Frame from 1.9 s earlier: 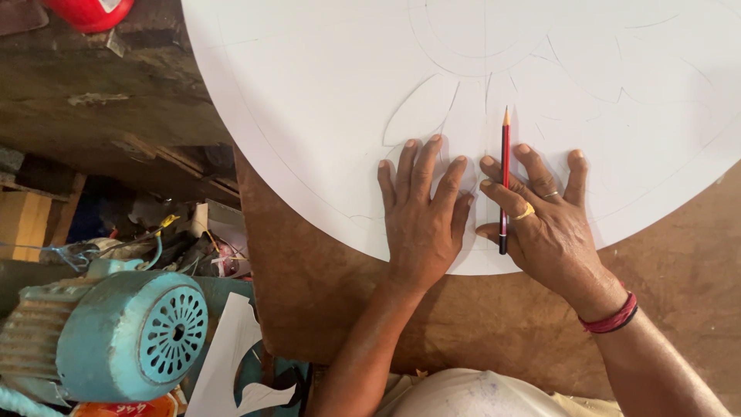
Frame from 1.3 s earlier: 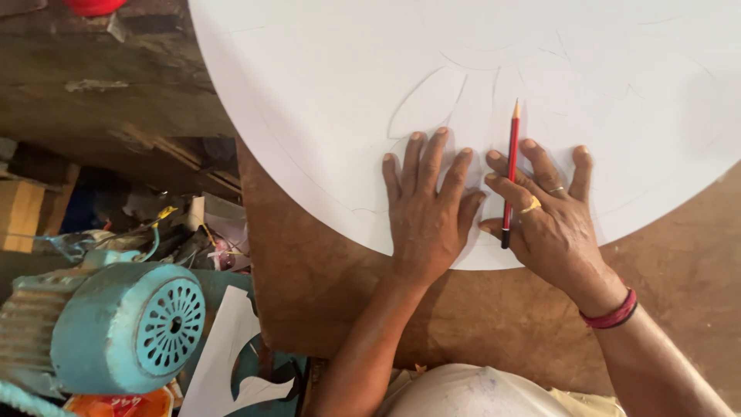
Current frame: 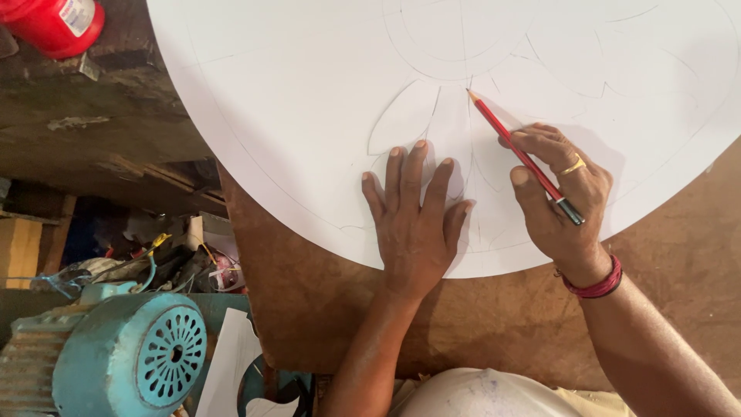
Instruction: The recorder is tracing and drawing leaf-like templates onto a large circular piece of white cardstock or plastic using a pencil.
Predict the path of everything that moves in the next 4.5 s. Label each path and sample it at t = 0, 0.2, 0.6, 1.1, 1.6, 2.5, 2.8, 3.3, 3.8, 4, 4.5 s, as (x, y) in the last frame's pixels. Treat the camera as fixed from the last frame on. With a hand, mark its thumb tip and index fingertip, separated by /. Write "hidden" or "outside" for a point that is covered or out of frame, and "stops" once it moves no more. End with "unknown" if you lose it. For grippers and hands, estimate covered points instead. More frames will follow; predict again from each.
red pencil with black end: (524, 156) (520, 154) (508, 167) (510, 182) (512, 163) (562, 112) (563, 115) (561, 113) (548, 99) (547, 103) (523, 120)
right hand: (508, 166)/(515, 141) (502, 165)/(511, 140) (494, 182)/(500, 150) (494, 196)/(499, 166) (497, 174)/(503, 149) (533, 104)/(531, 107) (535, 107)/(532, 107) (534, 105)/(530, 102) (519, 94)/(517, 84) (503, 102)/(506, 106) (481, 115)/(488, 118)

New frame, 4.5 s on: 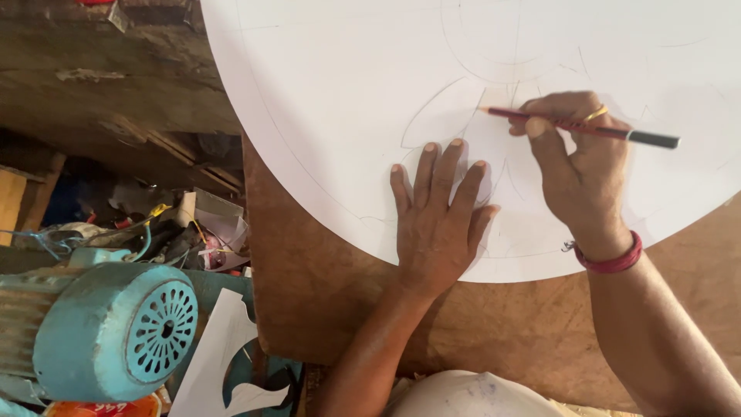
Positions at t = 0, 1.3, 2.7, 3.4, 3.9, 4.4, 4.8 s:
red pencil with black end: (578, 126) (566, 94) (573, 97) (571, 100) (553, 107) (521, 114) (502, 127)
right hand: (534, 115)/(539, 119) (519, 87)/(521, 86) (529, 86)/(534, 86) (526, 90)/(532, 85) (508, 94)/(512, 88) (478, 111)/(482, 109) (459, 131)/(463, 125)

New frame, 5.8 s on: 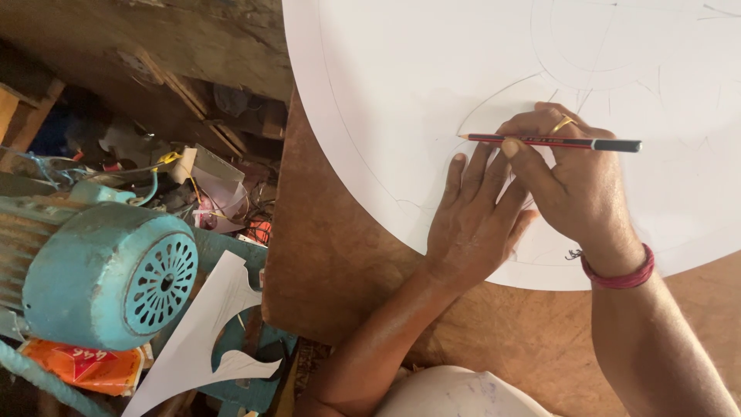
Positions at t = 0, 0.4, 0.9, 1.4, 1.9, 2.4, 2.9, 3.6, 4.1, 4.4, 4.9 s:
red pencil with black end: (550, 141) (554, 144) (629, 134) (607, 142) (578, 148) (632, 152) (597, 166) (651, 150) (618, 143) (605, 140) (559, 175)
left hand: (534, 215)/(529, 165) (531, 213)/(523, 172) (527, 213)/(522, 162) (528, 210)/(522, 160) (531, 209)/(525, 160) (533, 207)/(521, 159) (535, 201)/(523, 158) (532, 202)/(525, 162) (530, 200)/(524, 159) (530, 199)/(524, 158) (524, 197)/(524, 161)
right hand: (509, 140)/(511, 133) (514, 142)/(516, 134) (582, 126)/(577, 125) (565, 136)/(561, 140) (539, 142)/(541, 136) (589, 140)/(583, 142) (556, 155)/(560, 147) (607, 136)/(603, 130) (578, 134)/(571, 138) (565, 131)/(561, 129) (522, 169)/(526, 160)

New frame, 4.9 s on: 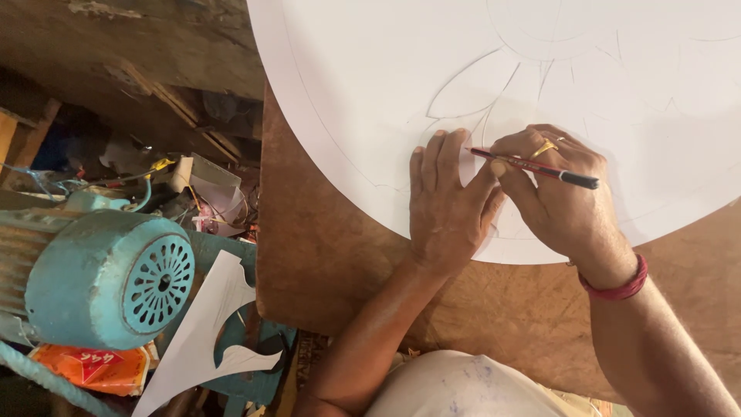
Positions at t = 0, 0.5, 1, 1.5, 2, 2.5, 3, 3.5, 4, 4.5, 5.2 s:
red pencil with black end: (531, 166) (544, 151) (537, 148) (528, 150) (544, 139) (535, 110) (520, 109) (471, 116) (441, 145) (453, 160) (515, 132)
left hand: (503, 190)/(500, 154) (510, 189)/(498, 153) (512, 189)/(499, 150) (510, 188)/(499, 152) (513, 189)/(502, 147) (506, 186)/(494, 147) (502, 187)/(492, 146) (505, 191)/(494, 146) (496, 184)/(486, 153) (498, 187)/(491, 157) (430, 198)/(415, 160)
right hand: (496, 162)/(500, 153) (506, 152)/(506, 147) (500, 152)/(498, 144) (487, 161)/(481, 152) (508, 144)/(505, 135) (489, 114)/(488, 116) (482, 113)/(478, 112) (438, 133)/(437, 124) (419, 166)/(423, 164) (432, 169)/(423, 162) (512, 141)/(504, 124)

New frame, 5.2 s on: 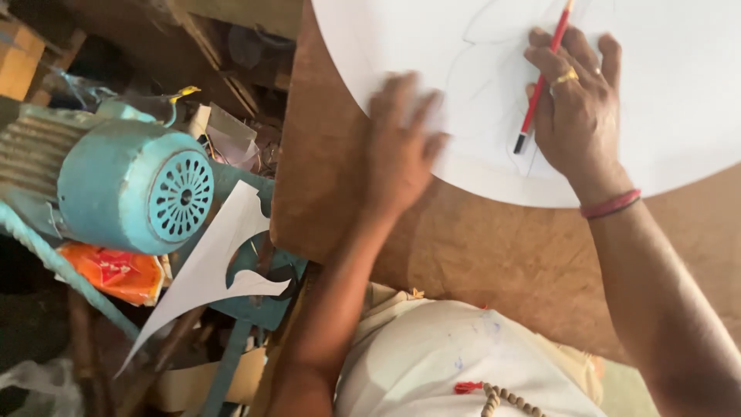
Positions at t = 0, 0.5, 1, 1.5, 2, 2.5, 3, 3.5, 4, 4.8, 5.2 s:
red pencil with black end: (544, 74) (535, 74) (541, 69) (540, 75) (541, 73) (543, 70) (552, 67) (550, 66) (537, 74) (537, 99) (592, 238)
left hand: (449, 138)/(440, 96) (422, 130)/(407, 109) (426, 129)/(408, 113) (427, 131)/(408, 113) (428, 131)/(409, 112) (406, 128)/(389, 109) (473, 183)/(455, 137) (477, 183)/(457, 134) (490, 181)/(469, 133) (501, 182)/(482, 127) (502, 182)/(483, 126)
right hand: (539, 85)/(535, 63) (525, 88)/(532, 63) (521, 87)/(533, 58) (525, 92)/(533, 62) (527, 89)/(534, 60) (527, 90)/(537, 60) (535, 94)/(546, 68) (537, 97)/(545, 67) (521, 95)/(531, 69) (507, 93)/(516, 66) (574, 230)/(585, 210)

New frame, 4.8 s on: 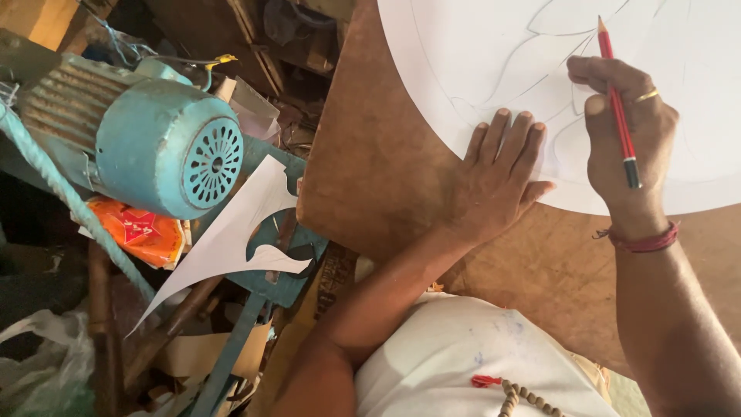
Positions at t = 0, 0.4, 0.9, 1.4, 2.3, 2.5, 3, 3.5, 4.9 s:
red pencil with black end: (617, 102) (646, 250) (620, 306) (623, 170) (611, 123) (612, 121) (615, 119) (617, 115) (615, 109)
right hand: (588, 94)/(594, 65) (627, 241)/(641, 221) (594, 288)/(617, 273) (584, 170)/(609, 133) (570, 131)/(600, 100) (573, 127)/(604, 97) (582, 124)/(611, 91) (587, 119)/(613, 86) (584, 114)/(615, 79)

